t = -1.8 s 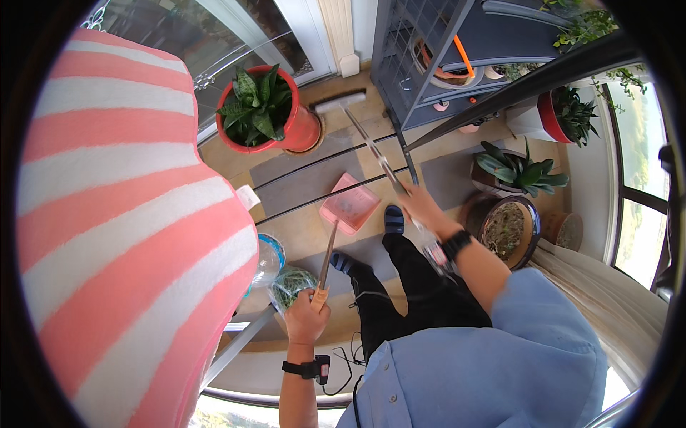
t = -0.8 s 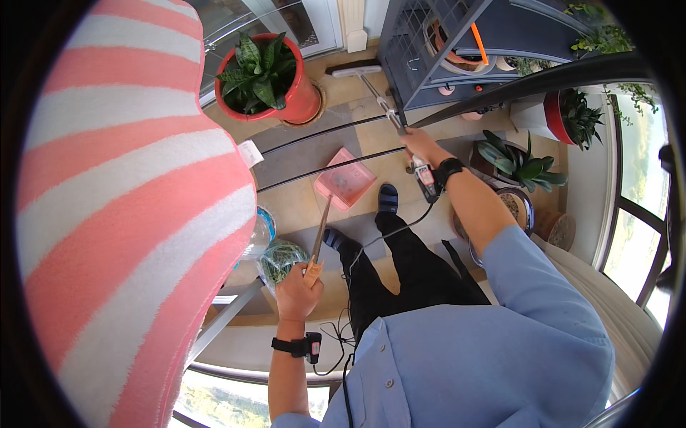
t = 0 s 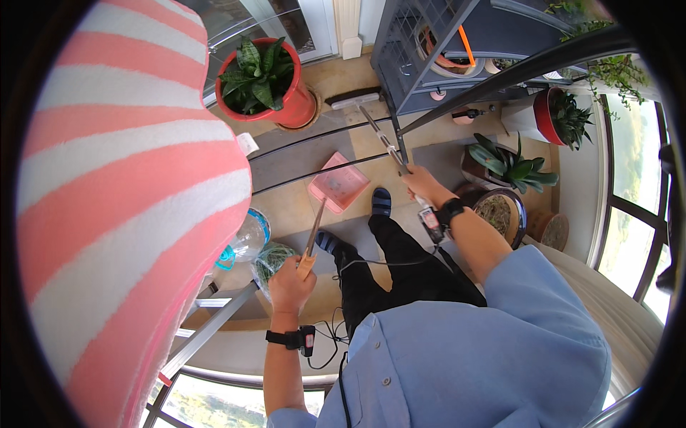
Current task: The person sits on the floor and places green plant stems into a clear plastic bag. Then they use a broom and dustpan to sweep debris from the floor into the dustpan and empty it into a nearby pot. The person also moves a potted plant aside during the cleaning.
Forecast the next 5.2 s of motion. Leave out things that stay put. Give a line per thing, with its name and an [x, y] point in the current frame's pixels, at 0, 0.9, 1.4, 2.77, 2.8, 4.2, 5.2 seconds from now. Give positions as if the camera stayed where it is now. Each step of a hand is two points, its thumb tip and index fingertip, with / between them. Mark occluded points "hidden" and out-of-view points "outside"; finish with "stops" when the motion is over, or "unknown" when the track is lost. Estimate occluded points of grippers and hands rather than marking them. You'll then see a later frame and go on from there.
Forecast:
broom with metal handle: [378, 133] [377, 123] [389, 143] [311, 183] [316, 182] [371, 169] [381, 176]
pink long-handled dustpan: [339, 183] [337, 186] [335, 194] [295, 226] [295, 226] [321, 199] [322, 200]
left hand: [309, 271]/[301, 261] [307, 269]/[299, 259] [308, 270]/[303, 257] [299, 299]/[290, 285] [299, 299]/[289, 285] [291, 265]/[282, 252] [288, 254]/[280, 241]
right hand: [404, 177]/[404, 180] [413, 161]/[412, 163] [459, 209]/[453, 184] [364, 203]/[356, 190] [372, 203]/[364, 191] [390, 227]/[394, 213] [399, 234]/[401, 221]

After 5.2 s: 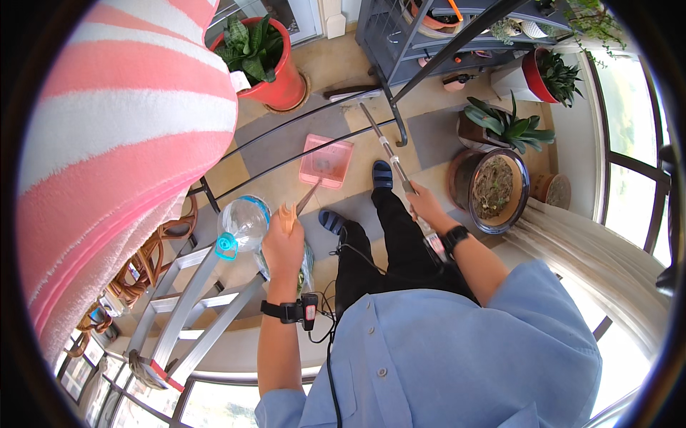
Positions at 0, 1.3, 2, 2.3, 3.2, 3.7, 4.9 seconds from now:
broom with metal handle: [382, 138] [426, 209] [391, 163] [370, 178] [359, 196] [374, 178] [311, 206]
pink long-handled dustpan: [325, 162] [321, 191] [326, 194] [322, 197] [304, 216] [307, 221] [288, 255]
left hand: [294, 222]/[283, 211] [296, 230]/[288, 218] [298, 235]/[290, 219] [301, 233]/[295, 217] [291, 254]/[282, 238] [296, 280]/[286, 268] [299, 310]/[288, 305]
right hand: [408, 195]/[408, 183] [495, 276]/[487, 257] [382, 188]/[379, 194] [365, 210]/[364, 216] [381, 239]/[383, 238] [379, 224]/[380, 221] [337, 252]/[335, 240]

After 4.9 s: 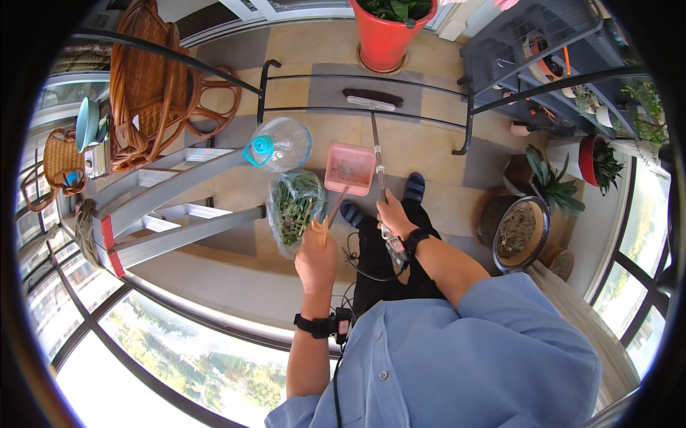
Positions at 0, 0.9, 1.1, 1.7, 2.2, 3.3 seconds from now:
broom with metal handle: [377, 149] [424, 180] [452, 188] [497, 95] [477, 78] [477, 64]
pink long-handled dustpan: [349, 169] [370, 163] [378, 156] [423, 121] [421, 104] [421, 106]
left hand: [327, 234]/[315, 225] [323, 210]/[315, 198] [329, 198]/[321, 187] [364, 151]/[353, 141] [360, 152]/[349, 140] [355, 149]/[344, 139]
right hand: [380, 204]/[380, 195] [447, 232]/[445, 230] [478, 255]/[472, 247] [507, 161]/[500, 154] [480, 111]/[478, 114] [476, 100]/[474, 102]

